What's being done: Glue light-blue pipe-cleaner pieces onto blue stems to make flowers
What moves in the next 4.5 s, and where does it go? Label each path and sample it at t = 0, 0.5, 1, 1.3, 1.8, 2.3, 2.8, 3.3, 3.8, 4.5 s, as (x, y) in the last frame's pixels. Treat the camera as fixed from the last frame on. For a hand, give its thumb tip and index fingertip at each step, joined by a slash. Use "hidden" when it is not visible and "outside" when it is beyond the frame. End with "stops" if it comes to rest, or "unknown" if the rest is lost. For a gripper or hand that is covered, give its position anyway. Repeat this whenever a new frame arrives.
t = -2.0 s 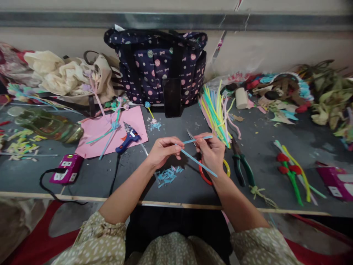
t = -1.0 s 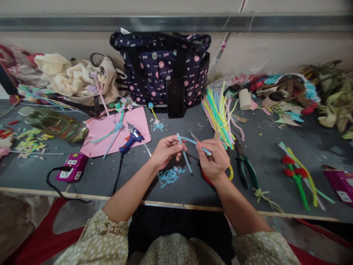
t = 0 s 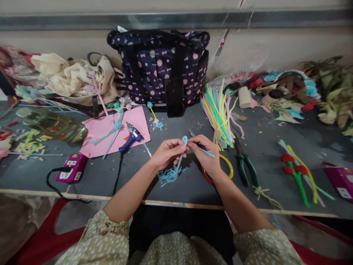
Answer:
light-blue pipe cleaner: (185, 141) (183, 144) (182, 147) (183, 148) (181, 211) outside outside outside outside outside
left hand: (187, 147)/(185, 151) (188, 147)/(182, 149) (185, 145)/(180, 153) (188, 146)/(183, 153) (191, 222)/(185, 214) outside outside outside outside outside
right hand: (190, 144)/(188, 143) (188, 147)/(187, 149) (187, 148)/(187, 151) (189, 148)/(189, 149) (188, 208)/(189, 203) outside outside outside outside outside

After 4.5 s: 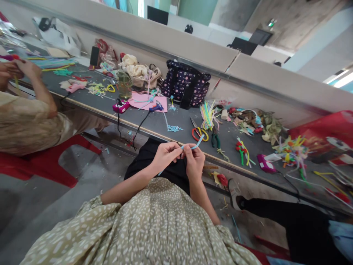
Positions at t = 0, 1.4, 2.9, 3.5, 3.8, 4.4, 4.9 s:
light-blue pipe cleaner: (183, 147) (183, 147) (165, 113) (165, 119) (169, 132) (176, 143) (174, 142)
left hand: (184, 149)/(180, 156) (183, 148)/(181, 150) (165, 113)/(166, 114) (162, 121)/(161, 125) (167, 134)/(166, 137) (170, 143)/(167, 148) (170, 144)/(169, 143)
right hand: (186, 147)/(184, 149) (187, 146)/(185, 148) (153, 168)/(154, 170) (160, 145)/(159, 143) (168, 137)/(169, 134) (171, 141)/(171, 145) (168, 141)/(168, 144)

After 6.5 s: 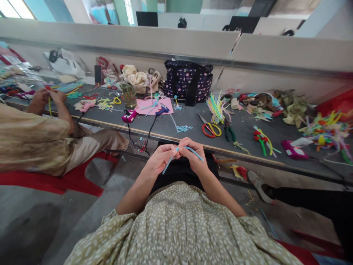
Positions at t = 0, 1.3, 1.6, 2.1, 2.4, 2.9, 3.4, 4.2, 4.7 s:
left hand: (178, 152)/(176, 155) (179, 148)/(182, 156) (179, 152)/(180, 156) (179, 155)/(178, 156) (180, 153)/(177, 156) (180, 152)/(179, 154) (183, 155)/(183, 157) (182, 152)/(180, 156) (180, 157)/(180, 160)

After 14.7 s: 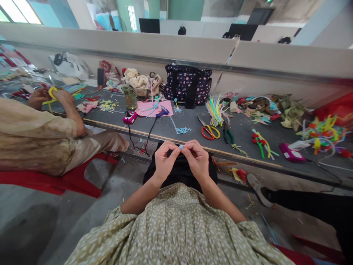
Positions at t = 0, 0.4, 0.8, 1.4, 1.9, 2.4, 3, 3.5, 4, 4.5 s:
light-blue pipe cleaner: (181, 147) (184, 148) (182, 151) (180, 155) (180, 156) (180, 155) (182, 148) stops
left hand: (181, 149)/(179, 154) (184, 151)/(181, 156) (183, 151)/(183, 156) (182, 158)/(180, 157) (181, 159)/(183, 161) (182, 158)/(178, 157) (182, 151)/(179, 154) stops

